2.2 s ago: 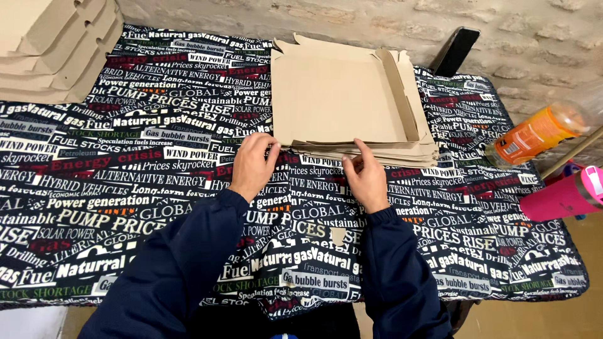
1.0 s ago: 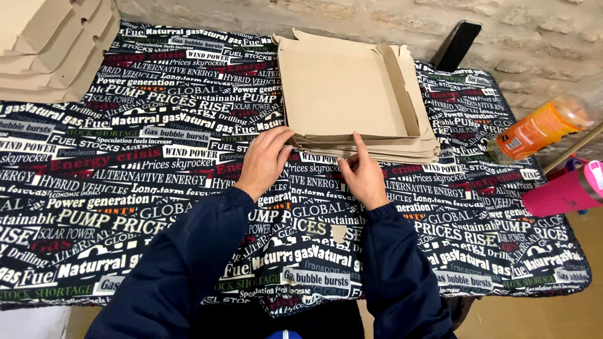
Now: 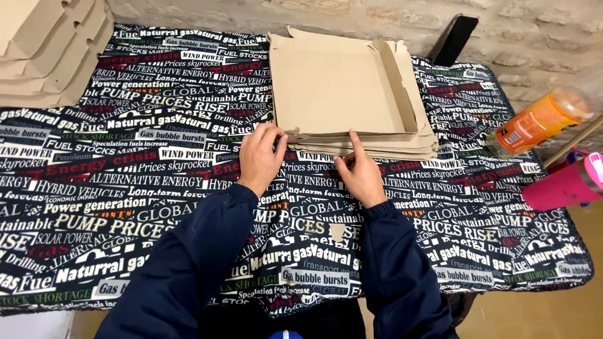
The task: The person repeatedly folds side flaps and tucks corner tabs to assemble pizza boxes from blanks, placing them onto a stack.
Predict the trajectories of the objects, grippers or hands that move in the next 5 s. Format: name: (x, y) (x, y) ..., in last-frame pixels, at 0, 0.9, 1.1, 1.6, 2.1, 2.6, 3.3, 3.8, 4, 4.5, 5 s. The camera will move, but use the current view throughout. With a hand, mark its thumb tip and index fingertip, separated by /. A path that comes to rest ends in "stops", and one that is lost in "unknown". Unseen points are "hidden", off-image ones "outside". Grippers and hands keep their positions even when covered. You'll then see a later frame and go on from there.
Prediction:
brown cardboard pizza box: (341, 89) (345, 90) (346, 90) (319, 108) (299, 99) (327, 89) (343, 92) stops
left hand: (284, 136)/(282, 136) (276, 134)/(280, 124) (276, 135)/(280, 124) (263, 141)/(263, 116) (282, 149)/(284, 143) (309, 169)/(319, 156) (285, 147)/(284, 144) stops
right hand: (336, 161)/(351, 132) (339, 159)/(352, 133) (340, 156)/(350, 144) (360, 158)/(358, 153) (357, 150)/(366, 125) (343, 156)/(364, 126) (371, 146)/(386, 135) (342, 155)/(351, 137) (339, 158)/(345, 141) (339, 159)/(344, 136) (329, 163)/(336, 135)

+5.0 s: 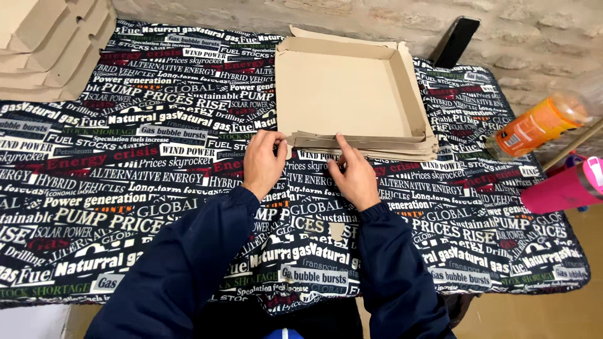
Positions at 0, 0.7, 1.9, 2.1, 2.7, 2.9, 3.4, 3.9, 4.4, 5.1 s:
brown cardboard pizza box: (346, 92) (347, 92) (352, 97) (354, 97) (357, 99) (356, 101) (355, 101) (354, 102) (309, 104) (319, 88)
left hand: (284, 143)/(283, 140) (285, 144)/(293, 136) (297, 147)/(294, 148) (295, 147)/(293, 147) (295, 147)/(295, 146) (297, 149)/(297, 147) (301, 152)/(296, 153) (298, 151)/(300, 147) (256, 139)/(259, 123) (303, 156)/(308, 150)
right hand: (330, 163)/(337, 135) (323, 166)/(323, 144) (342, 152)/(342, 149) (342, 151)/(343, 150) (340, 154)/(339, 154) (334, 156)/(334, 157) (333, 157)/(332, 158) (333, 156)/(332, 156) (330, 164)/(328, 157) (323, 166)/(337, 136)

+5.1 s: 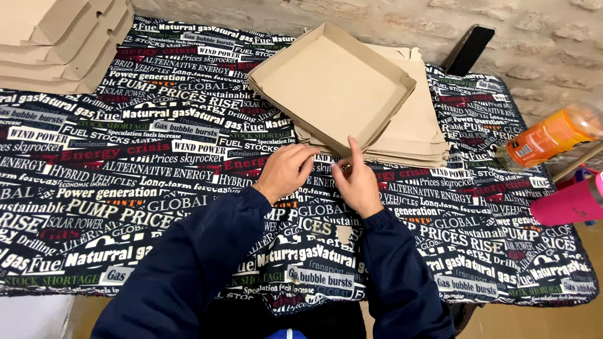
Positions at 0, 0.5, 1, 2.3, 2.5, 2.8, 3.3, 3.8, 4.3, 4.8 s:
brown cardboard pizza box: (333, 90) (348, 92) (363, 97) (363, 99) (364, 98) (367, 99) stops
left hand: (314, 157)/(319, 151) (310, 154)/(316, 149) (304, 151)/(311, 147) (300, 150)/(298, 149) (302, 149)/(301, 149) (312, 150)/(314, 144) (307, 149)/(310, 146) (309, 155)/(316, 144) (308, 151)/(310, 147) (318, 151)/(318, 149)
right hand: (333, 169)/(349, 139) (376, 153)/(386, 140) (382, 156)/(388, 151) (341, 163)/(346, 146) (341, 163)/(346, 145) (338, 165)/(340, 148) stops

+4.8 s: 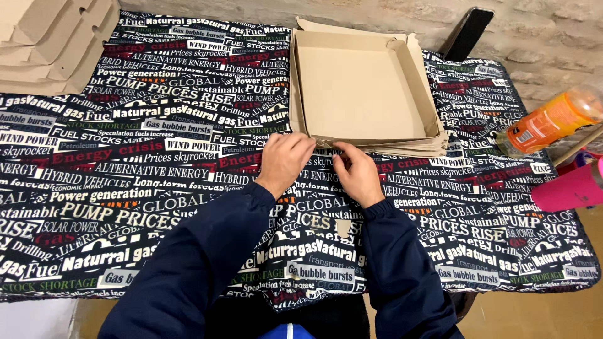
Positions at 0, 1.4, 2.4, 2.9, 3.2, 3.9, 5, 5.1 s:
brown cardboard pizza box: (364, 89) (362, 87) (363, 81) (403, 62) (396, 69) (371, 85) (296, 97) (295, 97)
left hand: (314, 144)/(313, 142) (309, 143)/(313, 138) (311, 149)/(312, 134) (312, 149)/(312, 135) (312, 149)/(313, 135) (312, 148)/(313, 133) (228, 110)/(205, 97) (218, 110)/(202, 96)
right hand: (336, 156)/(334, 142) (324, 151)/(325, 147) (355, 70)/(358, 67) (534, 16)/(517, 40) (487, 60)/(502, 58) (437, 113)/(443, 116) (346, 166)/(345, 172) (360, 155)/(357, 159)

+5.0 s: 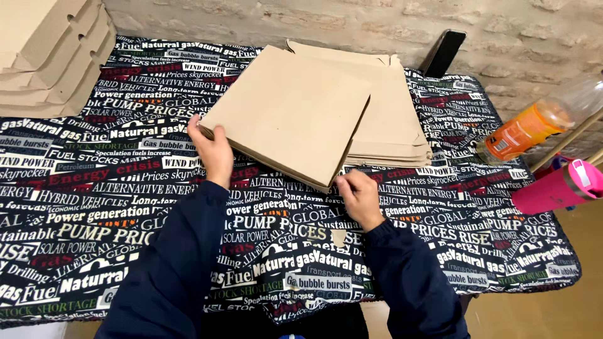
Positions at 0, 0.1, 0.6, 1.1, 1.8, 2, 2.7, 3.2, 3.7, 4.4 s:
brown cardboard pizza box: (287, 115) (286, 115) (303, 148) (302, 151) (300, 152) (300, 152) (299, 155) stops
left hand: (222, 128)/(200, 117) (212, 128)/(197, 116) (216, 131)/(216, 117) (216, 130)/(215, 120) (217, 126)/(217, 120) (216, 125)/(217, 120) (209, 127)/(211, 122) stops
right hand: (337, 179)/(336, 185) (350, 167)/(348, 172) (384, 156)/(397, 144) (381, 158)/(396, 144) (383, 168)/(390, 147) (384, 170)/(390, 148) (386, 169)/(391, 153) (383, 170)/(378, 165) (398, 174)/(393, 141) (401, 161)/(399, 143)

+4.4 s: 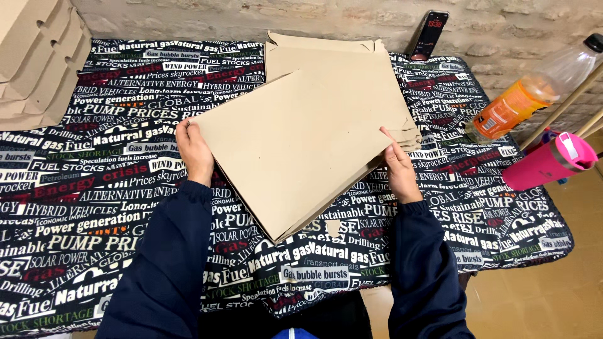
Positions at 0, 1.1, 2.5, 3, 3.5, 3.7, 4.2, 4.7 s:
brown cardboard pizza box: (289, 151) (289, 149) (284, 148) (285, 150) (289, 149) (306, 151) (330, 156) (322, 156)
left hand: (193, 126)/(194, 120) (195, 125)/(195, 121) (192, 125)/(194, 119) (193, 123)/(194, 119) (195, 122)/(197, 121) (213, 122)/(221, 121) (248, 152)/(243, 116) (234, 142)/(232, 124)
right hand: (389, 146)/(385, 128) (382, 157)/(371, 152) (377, 154)/(375, 140) (379, 156)/(374, 140) (376, 152)/(375, 137) (393, 144)/(390, 136) (413, 148)/(408, 144) (406, 146)/(404, 144)

